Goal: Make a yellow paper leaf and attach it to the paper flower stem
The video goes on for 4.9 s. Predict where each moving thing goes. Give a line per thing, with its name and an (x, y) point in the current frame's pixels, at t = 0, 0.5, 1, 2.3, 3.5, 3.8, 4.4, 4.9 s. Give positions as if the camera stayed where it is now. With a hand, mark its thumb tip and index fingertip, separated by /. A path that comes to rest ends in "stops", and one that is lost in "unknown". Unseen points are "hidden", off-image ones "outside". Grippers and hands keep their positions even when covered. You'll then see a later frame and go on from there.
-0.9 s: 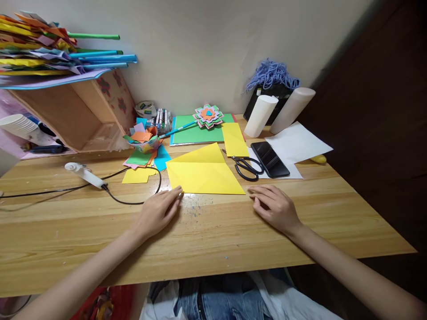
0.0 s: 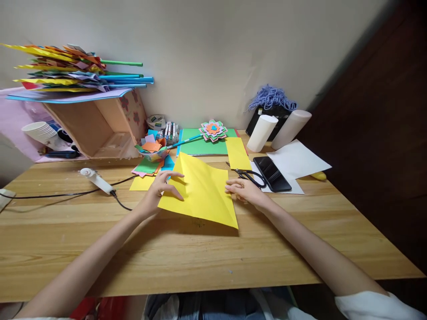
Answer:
creased yellow paper sheet: (202, 191) (193, 162) (207, 154) (169, 130) (176, 132) (176, 133) (178, 134) (180, 135)
black scissors: (247, 175) (247, 175) (247, 175) (219, 196) stops
left hand: (183, 202)/(182, 200) (175, 174)/(177, 179) (207, 185)/(206, 172) (186, 153)/(178, 144) (193, 156)/(189, 148) (193, 156)/(188, 148) (193, 156)/(187, 147) (194, 156)/(190, 149)
right hand: (225, 186)/(226, 182) (223, 178)/(219, 173) (228, 170)/(225, 169) (226, 191)/(210, 204) (222, 192)/(213, 202) (220, 195)/(215, 204) stops

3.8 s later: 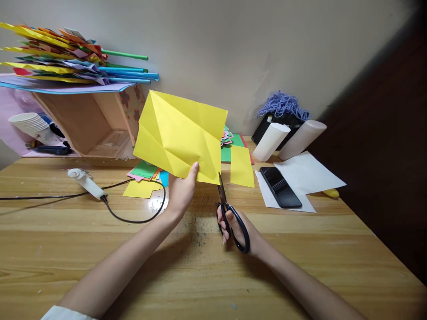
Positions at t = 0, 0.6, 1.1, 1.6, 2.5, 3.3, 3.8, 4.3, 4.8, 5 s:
creased yellow paper sheet: (181, 137) (182, 138) (185, 139) (190, 143) (189, 145) (198, 156) (198, 170) (201, 166) (202, 158) (202, 158)
left hand: (198, 164)/(193, 154) (198, 164)/(191, 153) (199, 165)/(195, 156) (203, 169)/(198, 159) (203, 168)/(198, 160) (206, 174)/(204, 170) (208, 188)/(207, 182) (209, 185)/(207, 181) (208, 181)/(205, 177) (208, 181)/(205, 176)
right hand: (228, 213)/(219, 221) (220, 212)/(219, 219) (224, 214)/(218, 222) (228, 210)/(219, 220) (225, 211)/(219, 220) (223, 206)/(221, 218) (225, 197)/(220, 221) (226, 196)/(221, 217) (223, 203)/(222, 217) (227, 201)/(222, 217)

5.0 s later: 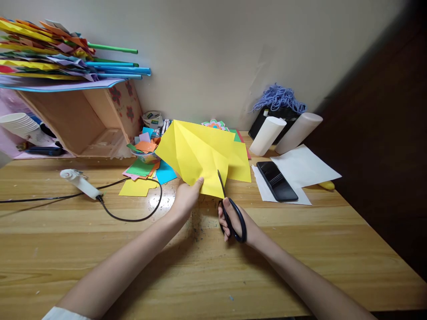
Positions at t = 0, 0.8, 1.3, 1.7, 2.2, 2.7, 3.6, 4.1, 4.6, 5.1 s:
creased yellow paper sheet: (197, 155) (201, 154) (205, 157) (206, 158) (205, 158) (207, 159) (210, 163) (213, 165) (216, 167) (211, 154)
black scissors: (229, 209) (231, 206) (233, 204) (233, 204) (234, 202) (236, 202) (240, 199) (242, 196) (243, 194) (239, 194)
left hand: (203, 178)/(201, 173) (208, 179)/(203, 172) (209, 182)/(205, 176) (211, 183)/(206, 177) (212, 185)/(208, 178) (213, 185)/(209, 180) (217, 188)/(216, 187) (219, 190)/(216, 186) (221, 191)/(213, 180) (203, 174)/(201, 171)
right hand: (223, 196)/(218, 213) (224, 195)/(222, 210) (231, 191)/(223, 211) (229, 192)/(224, 208) (231, 190)/(222, 205) (229, 191)/(223, 203) (236, 187)/(228, 206) (235, 186)/(229, 204) (239, 183)/(227, 198) (240, 182)/(233, 197)

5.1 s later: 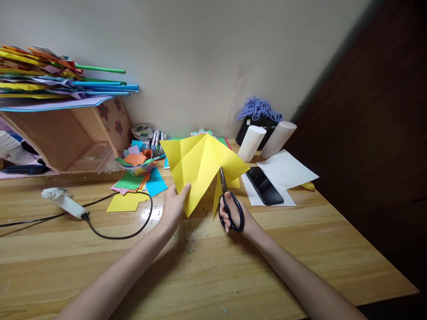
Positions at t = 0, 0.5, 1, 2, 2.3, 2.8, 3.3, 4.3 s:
creased yellow paper sheet: (199, 164) (205, 164) (206, 163) (206, 163) (206, 164) (206, 163) (209, 164) (210, 166)
black scissors: (228, 202) (228, 203) (229, 202) (230, 201) (230, 202) (231, 200) (233, 199) (236, 196)
right hand: (227, 190)/(222, 205) (231, 189)/(219, 206) (232, 187)/(220, 205) (233, 187)/(222, 204) (230, 188)/(223, 203) (233, 187)/(223, 202) (232, 186)/(226, 201) (234, 183)/(228, 198)

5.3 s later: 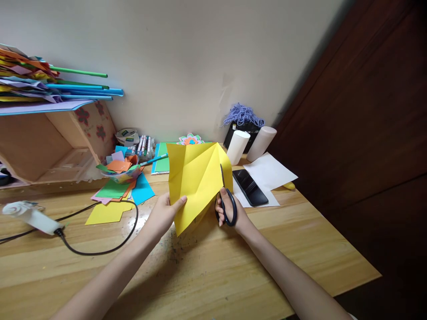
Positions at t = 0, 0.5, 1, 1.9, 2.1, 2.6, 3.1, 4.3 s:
creased yellow paper sheet: (197, 178) (198, 180) (198, 181) (199, 189) (199, 189) (188, 201) (186, 207) (187, 213)
left hand: (190, 196)/(191, 194) (190, 198)/(191, 196) (190, 199)/(189, 198) (192, 208)/(192, 202) (193, 209)/(192, 202) (182, 222)/(184, 218) (180, 229)/(182, 226) (176, 233)/(180, 230)
right hand: (219, 185)/(217, 201) (225, 184)/(218, 201) (221, 184)/(219, 201) (227, 184)/(220, 205) (226, 184)/(219, 203) (219, 189)/(212, 209) (216, 192)/(207, 207) (220, 186)/(215, 202)

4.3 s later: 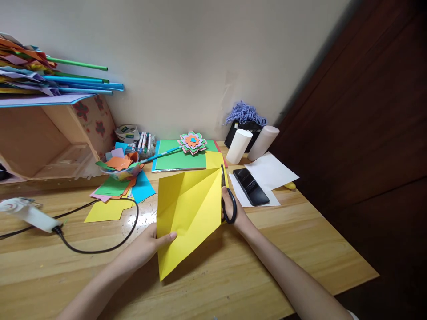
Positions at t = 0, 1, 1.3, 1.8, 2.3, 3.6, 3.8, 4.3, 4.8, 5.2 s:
creased yellow paper sheet: (188, 212) (165, 197) (163, 188) (127, 186) (127, 186) (127, 186) (127, 185) (128, 186) (134, 188) (135, 189)
black scissors: (226, 197) (221, 202) (212, 214) (207, 227) (204, 242) (202, 240) (201, 240) (202, 240) (199, 242) (199, 240)
left hand: (178, 232)/(181, 229) (120, 188)/(122, 185) (166, 210)/(175, 202) (146, 207)/(147, 204) (146, 207)/(147, 203) (148, 209)/(150, 206) (148, 208)/(150, 205) (147, 208)/(149, 205) (151, 210)/(153, 205) (150, 210)/(153, 206)
right hand: (223, 185)/(216, 201) (205, 204)/(212, 203) (197, 214)/(201, 215) (216, 217)/(199, 235) (207, 239)/(199, 257) (201, 238)/(198, 256) (200, 239)/(200, 255) (200, 239)/(205, 254) (198, 237)/(198, 256) (192, 237)/(202, 251)

